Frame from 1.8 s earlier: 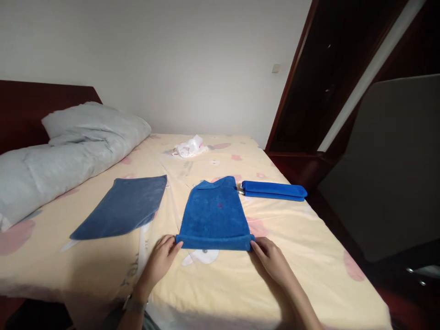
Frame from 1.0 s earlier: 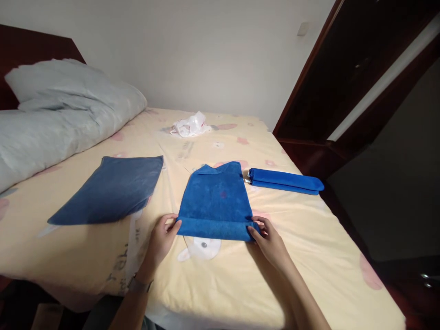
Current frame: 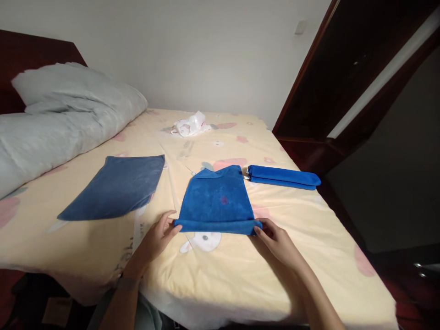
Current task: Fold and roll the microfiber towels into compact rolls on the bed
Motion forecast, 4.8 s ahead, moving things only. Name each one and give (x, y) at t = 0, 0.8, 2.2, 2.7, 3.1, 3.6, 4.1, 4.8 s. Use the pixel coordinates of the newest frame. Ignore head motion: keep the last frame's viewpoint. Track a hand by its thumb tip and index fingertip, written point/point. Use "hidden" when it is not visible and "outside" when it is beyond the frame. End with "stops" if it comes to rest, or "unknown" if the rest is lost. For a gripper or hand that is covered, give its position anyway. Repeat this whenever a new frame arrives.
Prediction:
bright blue microfiber towel: (217, 203) (217, 199) (218, 220) (220, 217) (223, 218) (221, 218) (218, 227) (216, 211)
left hand: (178, 226)/(178, 214) (185, 211)/(177, 218) (204, 180)/(201, 186) (192, 167)/(189, 172) (186, 201)/(179, 204) (183, 229)/(169, 240) (176, 245)/(170, 246) (174, 229)/(171, 224)
right hand: (257, 227)/(252, 223) (249, 215)/(249, 218) (253, 221)/(253, 229) (260, 220)/(259, 229) (262, 229)/(266, 237) (256, 230)/(259, 229) (261, 242)/(262, 244) (260, 227)/(257, 226)

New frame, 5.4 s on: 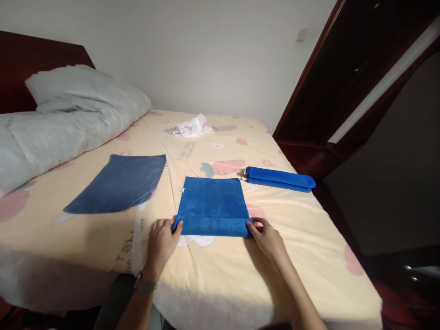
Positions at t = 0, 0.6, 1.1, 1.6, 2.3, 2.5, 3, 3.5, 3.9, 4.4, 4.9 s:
bright blue microfiber towel: (212, 207) (215, 218) (214, 208) (214, 205) (213, 217) (213, 210) (213, 204) (210, 190) (210, 190) (273, 156) (279, 168)
left hand: (181, 223)/(175, 231) (173, 237)/(176, 230) (177, 218)/(176, 209) (182, 214)/(176, 219) (174, 240)/(180, 226) (178, 222)/(178, 211) (181, 220)/(190, 208) (185, 191)/(180, 197) (186, 186)/(181, 185) (238, 152)/(233, 147) (254, 167)/(256, 166)
right hand: (249, 222)/(251, 221) (255, 257)/(250, 237) (255, 218)/(252, 212) (247, 216)/(251, 209) (252, 237)/(247, 225) (251, 221)/(247, 215) (243, 219)/(237, 204) (239, 191)/(239, 194) (237, 190)/(240, 187) (320, 157)/(315, 152) (311, 175)/(306, 172)

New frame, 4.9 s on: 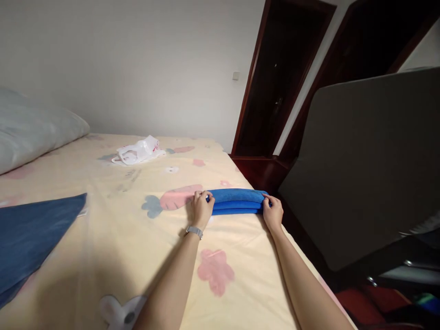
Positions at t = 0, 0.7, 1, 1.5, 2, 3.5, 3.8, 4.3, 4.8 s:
gray-blue microfiber towel: (31, 238) outside outside outside outside hidden outside (16, 322) outside
left hand: (210, 198)/(213, 197) outside outside outside outside unknown
right hand: (267, 199)/(263, 195) (251, 260)/(245, 252) (171, 299)/(168, 296) (167, 310)/(164, 304) (168, 325)/(165, 304) unknown

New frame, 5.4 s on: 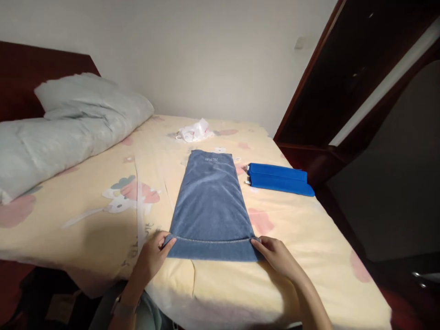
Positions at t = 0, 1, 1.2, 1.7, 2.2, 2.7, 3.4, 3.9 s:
left hand: (174, 238)/(171, 241) (170, 243)/(168, 243) (166, 239)/(166, 233) (169, 260)/(176, 245) (169, 235)/(168, 235) (170, 232)/(167, 230) (172, 236)/(172, 230) (174, 247)/(187, 233)
right hand: (253, 238)/(264, 253) (256, 244)/(262, 249) (260, 237)/(261, 237) (254, 266)/(245, 249) (257, 229)/(253, 226) (257, 231)/(254, 221) (255, 234)/(251, 235) (251, 248)/(241, 233)

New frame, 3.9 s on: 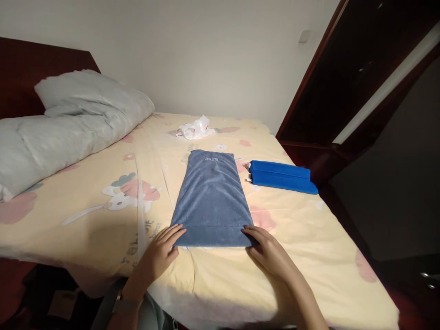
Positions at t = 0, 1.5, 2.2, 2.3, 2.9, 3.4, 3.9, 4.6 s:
gray-blue microfiber towel: (212, 198) (212, 204) (213, 204) (213, 205) (212, 208) (212, 195) (212, 195) (214, 208)
left hand: (174, 244)/(187, 230) (170, 235)/(165, 246) (172, 234)/(168, 232) (170, 237)/(170, 233) (165, 253)/(180, 239) (172, 222)/(169, 230) (175, 215)/(168, 211) (165, 244)/(173, 233)
right hand: (253, 246)/(242, 230) (260, 231)/(259, 234) (258, 229)/(260, 229) (258, 231)/(258, 232) (259, 248)/(251, 232) (256, 219)/(254, 214) (253, 216)/(253, 210) (262, 243)/(255, 232)

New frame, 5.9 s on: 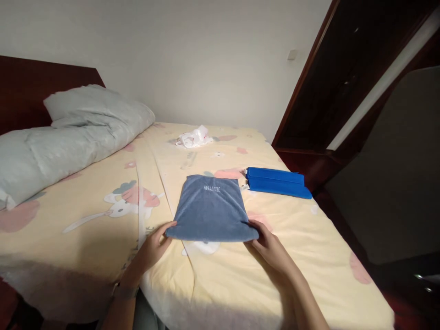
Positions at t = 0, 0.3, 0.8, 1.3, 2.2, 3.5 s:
gray-blue microfiber towel: (212, 209) (211, 201) (210, 198) (214, 214) (216, 210) (218, 218)
left hand: (170, 236)/(176, 222) (174, 215)/(174, 219) (177, 206)/(173, 211) (176, 221)/(169, 224) (176, 220)/(177, 213) (175, 220)/(179, 213)
right hand: (252, 237)/(247, 221) (251, 219)/(247, 215) (246, 207)/(246, 209) (252, 224)/(251, 225) (254, 224)/(251, 225) (261, 229)/(257, 218)

